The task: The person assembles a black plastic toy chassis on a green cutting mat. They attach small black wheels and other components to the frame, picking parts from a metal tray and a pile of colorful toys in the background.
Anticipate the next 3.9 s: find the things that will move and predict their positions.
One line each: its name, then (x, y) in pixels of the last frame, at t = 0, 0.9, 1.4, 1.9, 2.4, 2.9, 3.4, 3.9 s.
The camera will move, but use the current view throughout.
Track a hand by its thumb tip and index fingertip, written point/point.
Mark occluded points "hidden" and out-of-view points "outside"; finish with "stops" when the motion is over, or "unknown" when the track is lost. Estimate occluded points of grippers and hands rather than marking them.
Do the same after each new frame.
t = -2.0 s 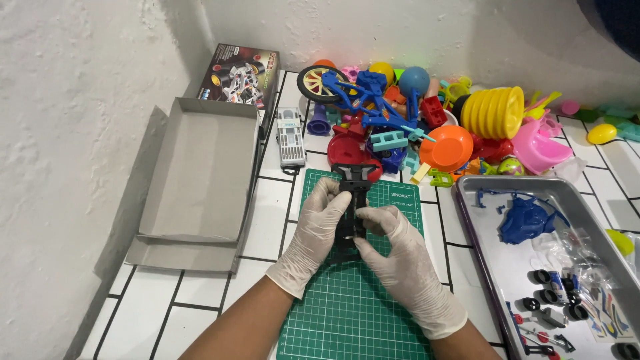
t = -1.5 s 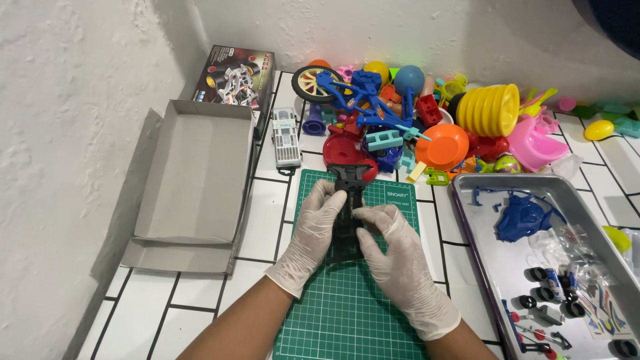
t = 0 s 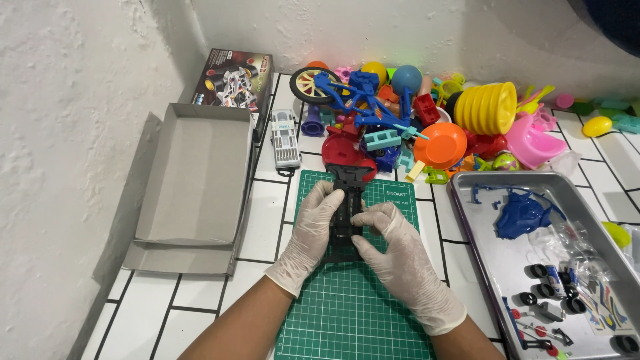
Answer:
black toy car chassis: (346, 212) (344, 210) (346, 210) (331, 211) (328, 210) (327, 209) (334, 211) (337, 212)
small green gear: hidden (562, 355) (562, 355) (562, 355) (562, 355) (562, 355) (562, 337) hidden
left hand: (342, 191)/(342, 196) (341, 189)/(340, 195) (341, 186)/(341, 192) (324, 186)/(337, 183) (323, 187)/(332, 184) (322, 186)/(334, 186) (326, 187)/(340, 188) (330, 187)/(344, 189)
right hand: (355, 238)/(352, 222) (355, 238)/(353, 216) (405, 256)/(407, 249) (587, 330)/(586, 351) (558, 337)/outside (581, 353)/outside (577, 341)/(574, 347) (564, 337)/(560, 352)

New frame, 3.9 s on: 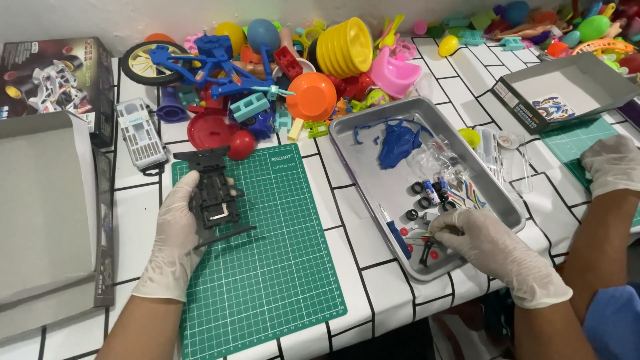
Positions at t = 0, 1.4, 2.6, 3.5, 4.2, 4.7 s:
black toy car chassis: (214, 194) (202, 190) (203, 187) (201, 186) (221, 193) (225, 196)
left hand: (195, 171)/(215, 168) (193, 165)/(197, 178) (189, 162)/(197, 173) (185, 163)/(191, 174) (207, 168)/(209, 180) (220, 174)/(223, 184)
right hand: (437, 237)/(436, 251) (246, 159)/(241, 146) (264, 197)/(249, 192) (269, 203)/(260, 195) (236, 198)/(230, 195) (230, 213)/(228, 211)

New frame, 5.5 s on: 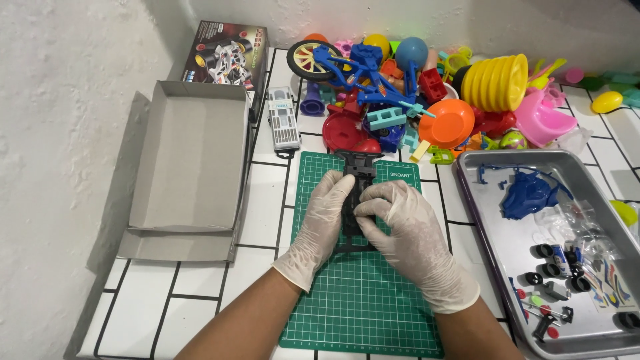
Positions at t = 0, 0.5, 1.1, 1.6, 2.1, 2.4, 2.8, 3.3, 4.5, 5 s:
black toy car chassis: (353, 202) (355, 202) (356, 201) (357, 202) (358, 202) (357, 202) (357, 201) (358, 201) (343, 190) (337, 186)
left hand: (354, 176)/(351, 188) (355, 177)/(352, 189) (353, 178)/(352, 188) (355, 179)/(354, 188) (355, 178)/(352, 187) (355, 178)/(352, 189) (355, 178)/(353, 188) (354, 178)/(353, 189) (333, 164)/(342, 167) (325, 158)/(353, 171)
right hand: (358, 217)/(361, 217) (361, 219)/(361, 220) (363, 218)/(356, 210) (360, 219)/(357, 209) (358, 219)/(355, 207) (356, 219)/(354, 207) (356, 218)/(353, 208) (357, 217)/(354, 206) (400, 182)/(396, 162) (391, 185)/(395, 159)

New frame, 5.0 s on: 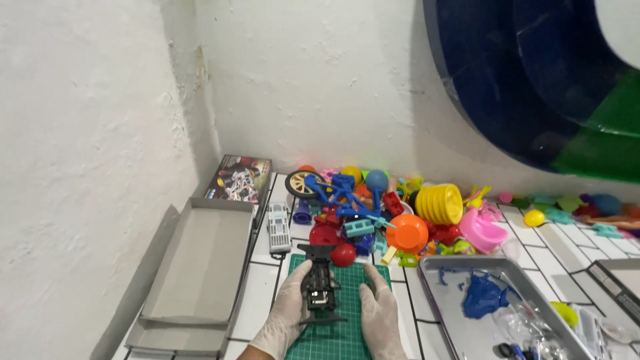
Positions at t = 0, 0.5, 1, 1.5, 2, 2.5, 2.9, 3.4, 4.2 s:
black toy car chassis: (319, 284) (321, 286) (320, 287) (323, 285) (322, 286) (325, 289) (328, 291) (326, 290) (329, 297)
left hand: (309, 260)/(332, 272) (310, 261)/(331, 268) (309, 264)/(325, 269) (314, 264)/(326, 266) (313, 265)/(323, 263) (320, 267)/(333, 266) (320, 268)/(334, 275) (313, 264)/(334, 268) (321, 268)/(337, 272)
right hand: (364, 284)/(366, 263) (362, 289)/(366, 263) (355, 286)/(345, 280) (341, 290)/(336, 282) (341, 293)/(336, 275) (351, 286)/(343, 286) (344, 291)/(341, 297) (346, 295)/(341, 277) (333, 299)/(328, 275)

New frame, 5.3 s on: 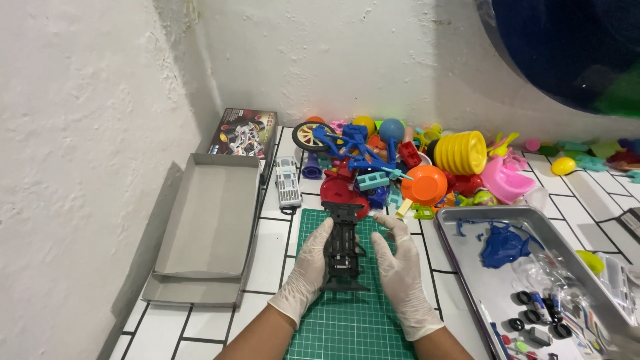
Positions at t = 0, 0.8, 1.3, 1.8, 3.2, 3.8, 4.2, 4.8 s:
black toy car chassis: (343, 246) (339, 251) (344, 251) (344, 251) (340, 251) (330, 256) (333, 263) (333, 271)
small silver motor: (540, 337) (540, 337) (540, 337) (544, 338) hidden (381, 278) (391, 269) (388, 278)
left hand: (329, 219)/(353, 233) (331, 223)/(351, 235) (337, 227)/(350, 233) (337, 228)/(350, 232) (338, 228)/(348, 227) (334, 234)/(323, 223) (337, 242)/(324, 229) (339, 250)/(327, 238)
right hand: (375, 234)/(373, 216) (385, 278)/(378, 264) (547, 334)/(543, 316) (543, 344)/(545, 333) (529, 341)/(521, 332) (380, 287)/(375, 277) (387, 277)/(383, 262) (388, 283)/(379, 270)

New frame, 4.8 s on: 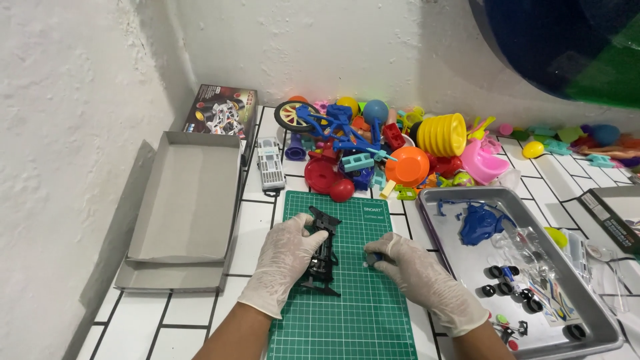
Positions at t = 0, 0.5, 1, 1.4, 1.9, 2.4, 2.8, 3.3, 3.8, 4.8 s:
black toy car chassis: (320, 252) (319, 253) (323, 255) (324, 256) (326, 228) stops
left hand: (326, 231)/(312, 220) (324, 232)/(310, 229) (323, 235)/(311, 230) (324, 237)/(311, 230) (363, 267)/(367, 226) (363, 267)/(371, 228) (362, 269)/(372, 230) (363, 273)/(362, 257) (363, 272)/(364, 261) (363, 271)/(355, 273)
right hand: (374, 262)/(365, 250) (372, 264)/(361, 255) (370, 262)/(362, 259) (374, 263)/(363, 263) (371, 264)/(356, 257) (369, 261)/(358, 255) (370, 254)/(366, 258) (367, 257)/(366, 265) (368, 257)/(364, 268) (367, 261)/(365, 271)

